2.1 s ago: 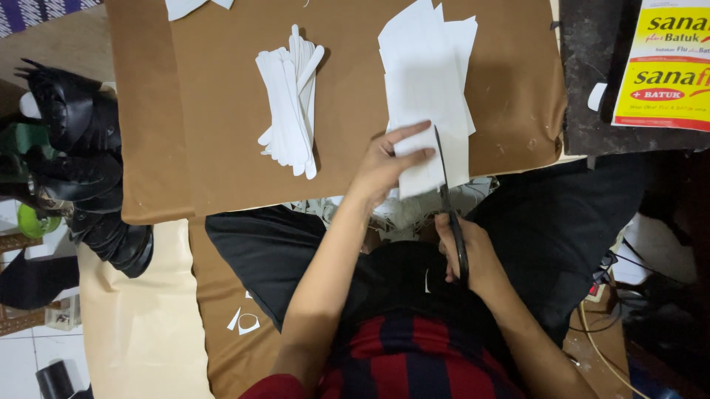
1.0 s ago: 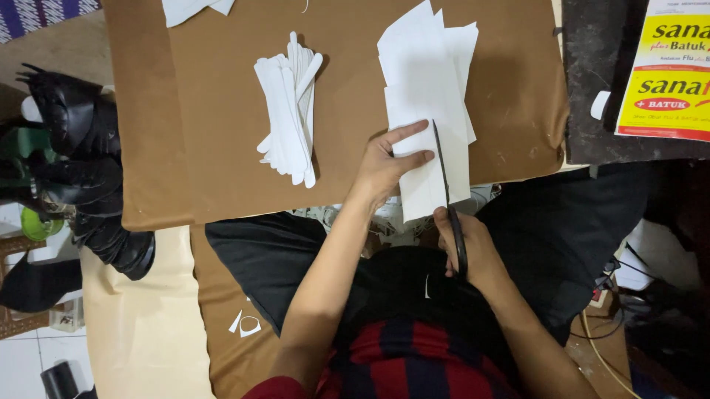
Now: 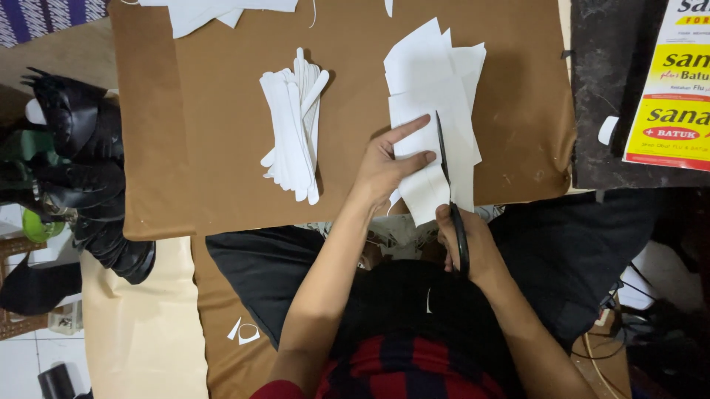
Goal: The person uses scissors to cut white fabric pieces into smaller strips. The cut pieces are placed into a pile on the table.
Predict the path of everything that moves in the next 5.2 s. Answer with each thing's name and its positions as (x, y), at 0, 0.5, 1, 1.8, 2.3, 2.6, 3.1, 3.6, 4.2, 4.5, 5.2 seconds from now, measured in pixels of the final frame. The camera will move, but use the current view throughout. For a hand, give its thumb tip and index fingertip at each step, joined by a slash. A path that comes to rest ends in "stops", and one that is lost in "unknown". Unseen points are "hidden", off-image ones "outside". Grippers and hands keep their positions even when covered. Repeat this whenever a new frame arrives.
black scissors: (451, 199) (453, 191) (454, 185) (464, 157) (477, 152) (472, 160) (470, 173) (469, 176) (470, 184) (472, 182) (470, 192)
white fabric sheet: (430, 155) (436, 157) (434, 153) (436, 132) (443, 76) (423, 92) (428, 89) (427, 91) (444, 90) (456, 100) (467, 109)
left hand: (437, 154)/(426, 115) (438, 161)/(428, 105) (443, 164)/(430, 103) (440, 117)/(431, 110) (416, 63)/(389, 21) (458, 113)/(445, 93) (457, 106)/(441, 92) (454, 108)/(440, 93) (452, 112)/(434, 91) (451, 121)/(435, 92) (451, 130)/(447, 81)
right hand: (438, 197)/(440, 241) (442, 192)/(441, 234) (446, 186)/(444, 230) (456, 178)/(454, 205) (492, 171)/(461, 198) (469, 164)/(453, 204) (471, 185)/(451, 222) (470, 191)/(458, 232) (468, 201)/(460, 237) (472, 201)/(454, 229) (464, 214)/(463, 244)

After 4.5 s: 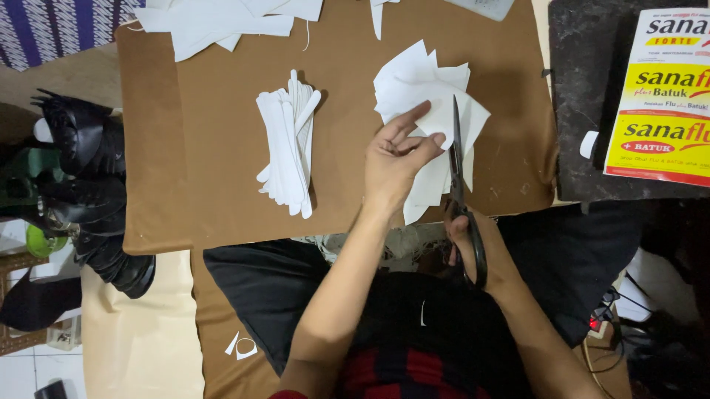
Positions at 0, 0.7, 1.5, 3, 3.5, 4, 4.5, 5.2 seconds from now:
white fabric sheet: (442, 116) (451, 125) (454, 126) (461, 114) (466, 107) (466, 103) (468, 106) (468, 115)
narrow white fabric strip with rounded ends: hidden hidden hidden (443, 152) (446, 156) (448, 157) (448, 163) (448, 168)
left hand: (437, 136)/(422, 110) (436, 146)/(431, 99) (439, 157)/(434, 104) (443, 148)/(432, 89) (445, 149)/(432, 96) (450, 144)/(436, 87) (449, 138)/(436, 83) (446, 137)/(429, 76)
right hand: (459, 214)/(445, 241) (452, 226)/(453, 256) (450, 233)/(450, 255) (448, 230)/(452, 253) (456, 230)/(451, 244) (451, 226)/(451, 243) (448, 232)/(449, 243) (440, 226)/(449, 242)

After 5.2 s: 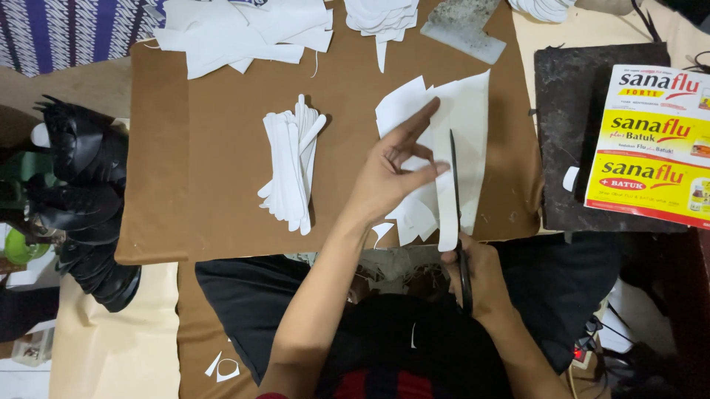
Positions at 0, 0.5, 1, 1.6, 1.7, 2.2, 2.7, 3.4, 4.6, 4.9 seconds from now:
black scissors: (459, 227) (463, 220) (465, 208) (458, 201) (458, 201) (458, 201) (462, 209) (463, 208) (475, 173) (480, 168)
white fabric sheet: (466, 146) (473, 156) (478, 159) (475, 165) (475, 168) (465, 170) (440, 182) (423, 186) stops
narrow white fabric strip with rounded ends: (446, 193) (450, 191) (453, 188) (441, 200) (441, 200) (420, 180) (432, 156) (427, 152) (293, 159) (288, 158)
left hand: (445, 165)/(432, 109) (451, 180)/(442, 130) (455, 186)/(449, 134) (455, 149)/(443, 160) (453, 154)/(441, 162) (443, 141)/(443, 152) (439, 141)/(440, 149) (439, 158)/(440, 158) (280, 138)/(278, 146) (283, 147)/(280, 157)
right hand: (436, 247)/(443, 264) (443, 240)/(443, 261) (443, 229)/(452, 250) (452, 233)/(437, 242) (454, 227)/(435, 236) (460, 245)/(445, 254) (455, 232)/(456, 259) (480, 232)/(449, 253) (448, 199)/(481, 208) (453, 195)/(480, 204)

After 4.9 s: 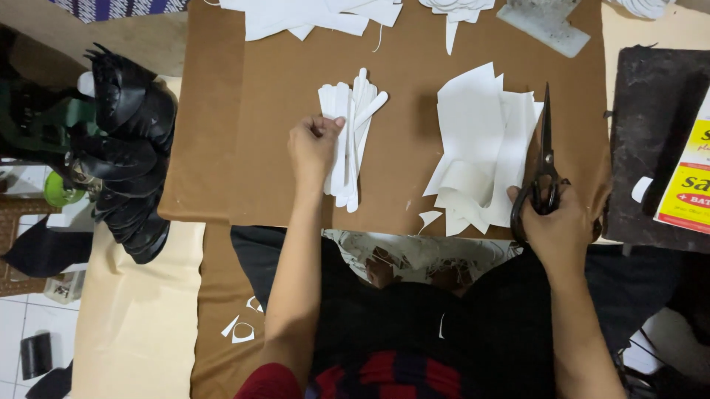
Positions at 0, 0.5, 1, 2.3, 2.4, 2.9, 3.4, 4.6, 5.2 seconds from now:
black scissors: (546, 166) (554, 159) (592, 190) (575, 262) (572, 250) (559, 235) (548, 206) (577, 215) (550, 227)
white fabric sheet: (483, 177) (483, 177) (488, 159) (464, 201) (464, 205) (445, 225) (481, 204) (485, 201) (475, 168)
left hand: (339, 120)/(334, 131) (341, 123)/(338, 127) (483, 167)/(481, 159) (463, 226)/(475, 164) (459, 212)/(466, 188) (474, 205)/(484, 206) (483, 206)/(451, 138) (501, 204)/(476, 132) (495, 189)/(488, 141)
right hand: (512, 191)/(538, 203) (501, 187)/(537, 196) (554, 190)/(567, 192) (574, 289)/(548, 296) (574, 271)/(539, 277) (552, 267)/(526, 263) (489, 223)/(526, 218) (494, 225)/(533, 229) (521, 239)/(520, 234)

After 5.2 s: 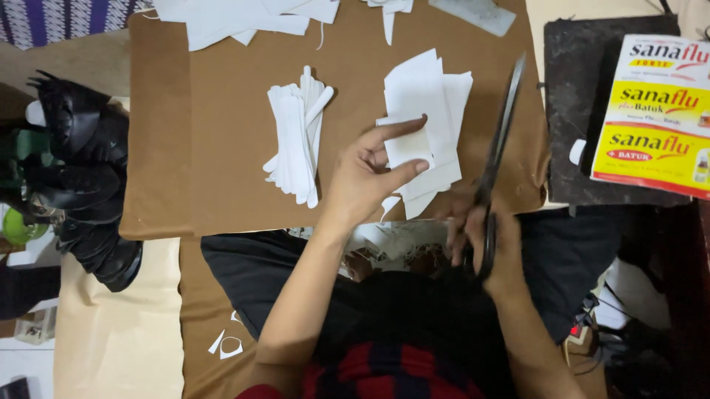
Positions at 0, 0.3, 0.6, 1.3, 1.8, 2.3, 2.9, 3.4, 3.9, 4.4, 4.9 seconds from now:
black scissors: (485, 194) (445, 211) (444, 211) (448, 215) (448, 216) (450, 216) (448, 218) (452, 220) stops
white fabric sheet: (407, 146) (401, 128) (410, 138) (413, 140) (413, 141) (417, 146) (413, 146) (419, 152) (418, 152) (424, 159) (423, 160)
left hand: (427, 164)/(415, 119) (425, 157)/(414, 104) (428, 163)/(415, 109) (432, 164)/(419, 112) (435, 165)/(419, 103) (435, 167)/(425, 114) (428, 166)/(415, 99) (432, 167)/(423, 108) (432, 165)/(424, 109) (432, 164)/(420, 99) (431, 167)/(419, 103)
right hand: (460, 209)/(461, 204) (438, 245)/(424, 245) (435, 239)/(428, 245) (440, 238)/(441, 258) (434, 240)/(444, 266) (450, 252)/(439, 259) (439, 248)/(444, 265) (447, 249)/(441, 261) (444, 248)/(445, 265) (454, 252)/(445, 262) (443, 249)/(446, 263)

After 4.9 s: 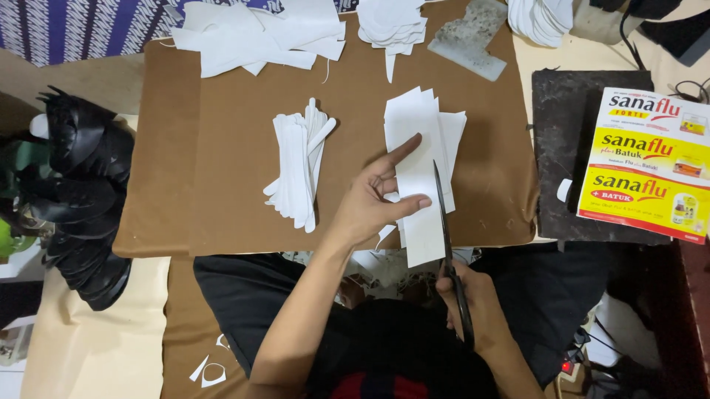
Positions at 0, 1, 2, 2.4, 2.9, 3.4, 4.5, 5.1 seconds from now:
black scissors: (449, 255) (455, 254) (458, 254) (465, 250) (463, 251) (467, 242) (462, 256) (461, 241)
white fabric sheet: (422, 193) (427, 203) (432, 209) (442, 221) (442, 221) (444, 194) (418, 187) (435, 159)
left hand: (429, 199)/(419, 139) (439, 223)/(427, 145) (442, 212)/(395, 209) (454, 236)/(446, 167) (446, 205)/(397, 136) (448, 199)/(429, 213) (439, 198)/(443, 206) (413, 145)/(407, 127)
right hand: (439, 279)/(441, 293) (441, 282)/(432, 256) (446, 282)/(434, 273) (458, 283)/(435, 258) (458, 284)/(444, 286) (464, 275)/(436, 272) (472, 302)/(460, 302) (473, 251)/(441, 284)

